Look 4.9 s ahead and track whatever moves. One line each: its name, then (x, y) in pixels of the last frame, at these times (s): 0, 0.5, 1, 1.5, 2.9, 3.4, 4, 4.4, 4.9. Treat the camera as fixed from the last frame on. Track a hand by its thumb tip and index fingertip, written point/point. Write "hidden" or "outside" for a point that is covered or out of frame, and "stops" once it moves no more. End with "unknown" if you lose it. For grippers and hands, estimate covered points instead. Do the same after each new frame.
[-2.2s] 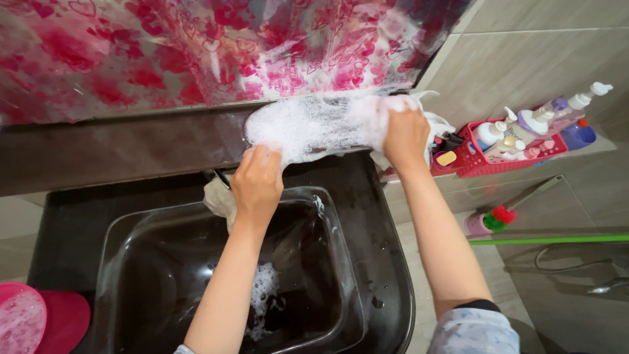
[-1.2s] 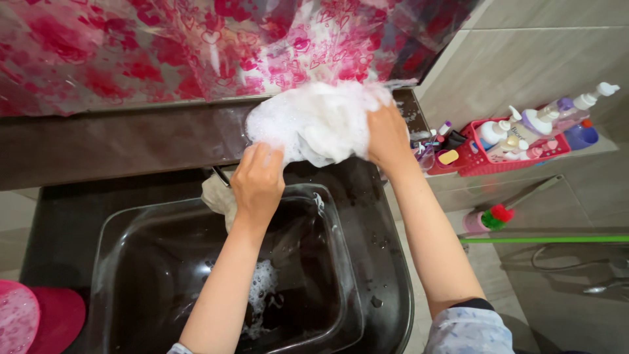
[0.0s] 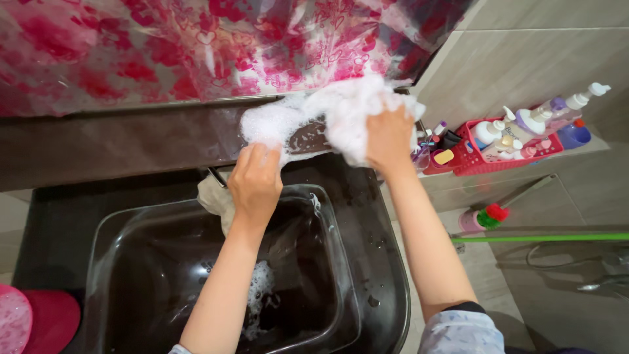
white soapy cloth: (366, 120) (325, 122) (388, 120) (342, 119) (338, 117) (386, 111) (399, 108) (335, 112) (399, 105)
right hand: (347, 132)/(363, 113) (326, 128)/(327, 124) (383, 115)/(379, 98) (342, 121)/(340, 121) (349, 124)/(341, 115) (386, 116)/(381, 112) (390, 107)/(389, 95) (340, 119)/(328, 102) (393, 111)/(386, 100)

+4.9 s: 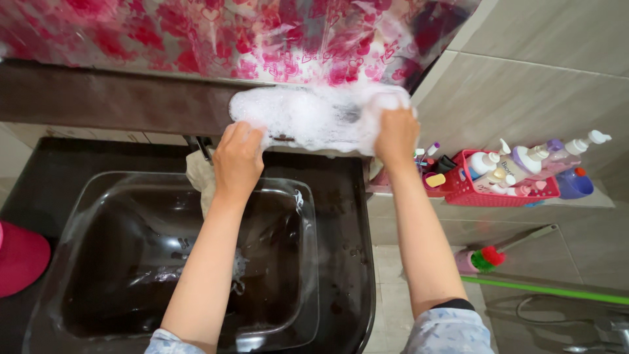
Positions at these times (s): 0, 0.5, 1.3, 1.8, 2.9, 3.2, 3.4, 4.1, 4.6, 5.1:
white soapy cloth: (385, 116) (351, 113) (376, 118) (324, 114) (272, 109) (346, 113) (378, 116) (315, 115) (375, 117) (373, 113)
left hand: (257, 141)/(263, 130) (255, 139)/(262, 131) (222, 133)/(221, 125) (223, 130)/(219, 122) (215, 137)/(218, 125) stops
right hand: (379, 120)/(374, 109) (325, 114)/(341, 99) (350, 118)/(368, 108) (308, 115)/(319, 108) (263, 124)/(262, 96) (333, 114)/(338, 110) (362, 112)/(370, 109) (300, 118)/(302, 108) (354, 122)/(361, 112) (349, 114)/(367, 106)

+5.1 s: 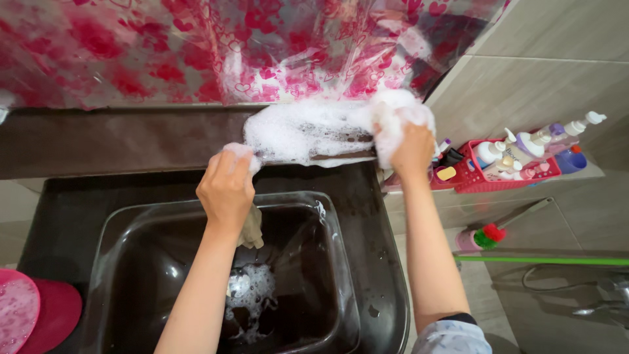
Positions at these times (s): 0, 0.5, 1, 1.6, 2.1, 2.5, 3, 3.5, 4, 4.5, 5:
white soapy cloth: (398, 120) (337, 124) (381, 128) (356, 129) (340, 129) (399, 126) (378, 122) (336, 126) (395, 128) (280, 122) (366, 126)
right hand: (374, 124)/(390, 113) (339, 129)/(336, 125) (364, 130)/(378, 124) (326, 132)/(345, 118) (328, 130)/(332, 128) (382, 128)/(396, 120) (346, 123)/(369, 113) (326, 128)/(327, 123) (376, 126)/(380, 120) (265, 134)/(252, 108) (343, 130)/(349, 120)

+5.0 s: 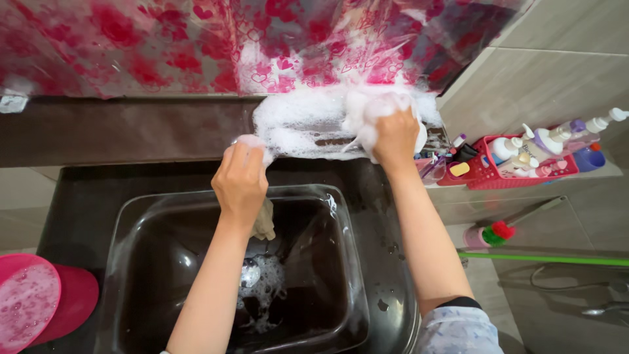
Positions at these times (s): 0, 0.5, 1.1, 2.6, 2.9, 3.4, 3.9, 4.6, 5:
white soapy cloth: (383, 120) (350, 124) (406, 136) (375, 135) (338, 133) (391, 131) (416, 145) (389, 143) (434, 140)
right hand: (359, 124)/(366, 114) (321, 133)/(330, 125) (388, 136)/(408, 115) (356, 132)/(372, 119) (311, 132)/(325, 128) (359, 132)/(377, 121) (401, 133)/(408, 127) (354, 145)/(375, 129) (422, 124)/(425, 121)

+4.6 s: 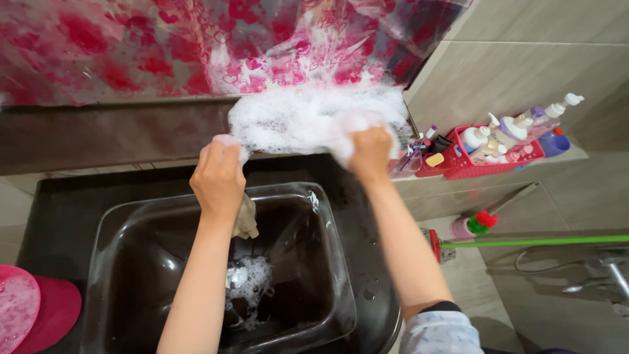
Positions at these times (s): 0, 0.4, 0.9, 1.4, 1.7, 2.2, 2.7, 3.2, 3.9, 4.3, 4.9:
white soapy cloth: (360, 136) (402, 131) (319, 137) (377, 136) (403, 131) (330, 135) (380, 136) (337, 116) (331, 128) (334, 121) (343, 122)
left hand: (236, 156)/(238, 146) (238, 157)/(240, 145) (237, 156)/(240, 146) (236, 157)/(239, 148) (238, 156)/(241, 147) (238, 157)/(239, 147) (237, 157)/(240, 147) (233, 156)/(236, 150) (235, 157)/(237, 147) (323, 151)/(331, 110) (323, 144)/(330, 125)
right hand: (327, 139)/(346, 123) (390, 116)/(393, 114) (311, 134)/(310, 128) (362, 130)/(369, 127) (395, 117)/(396, 115) (319, 130)/(319, 126) (359, 131)/(365, 123) (354, 96)/(355, 84) (313, 142)/(310, 125) (314, 148)/(317, 114) (415, 107)/(397, 81)

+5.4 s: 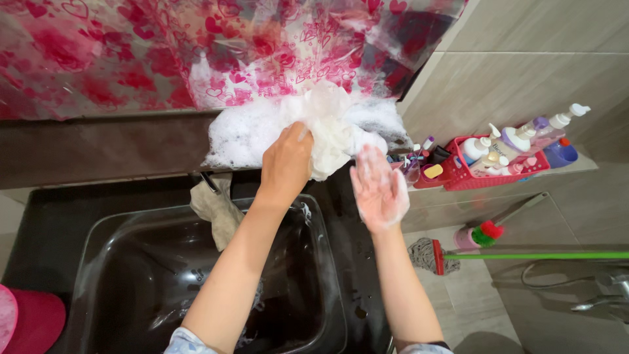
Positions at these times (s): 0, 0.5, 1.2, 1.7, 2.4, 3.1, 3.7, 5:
white soapy cloth: (328, 132) (329, 134) (293, 144) (339, 137) (272, 137) (269, 117) (335, 132) (364, 133)
left hand: (303, 152)/(309, 143) (304, 151)/(311, 144) (276, 164)/(271, 141) (210, 158)/(187, 152) (186, 162)/(169, 156) (161, 166)/(151, 161) stops
right hand: (396, 171)/(376, 149) (419, 150)/(398, 141) (292, 162)/(300, 124) (338, 146)/(337, 122) (270, 146)/(276, 118) (276, 120)/(293, 102) (327, 145)/(346, 127) (350, 139)/(373, 120)

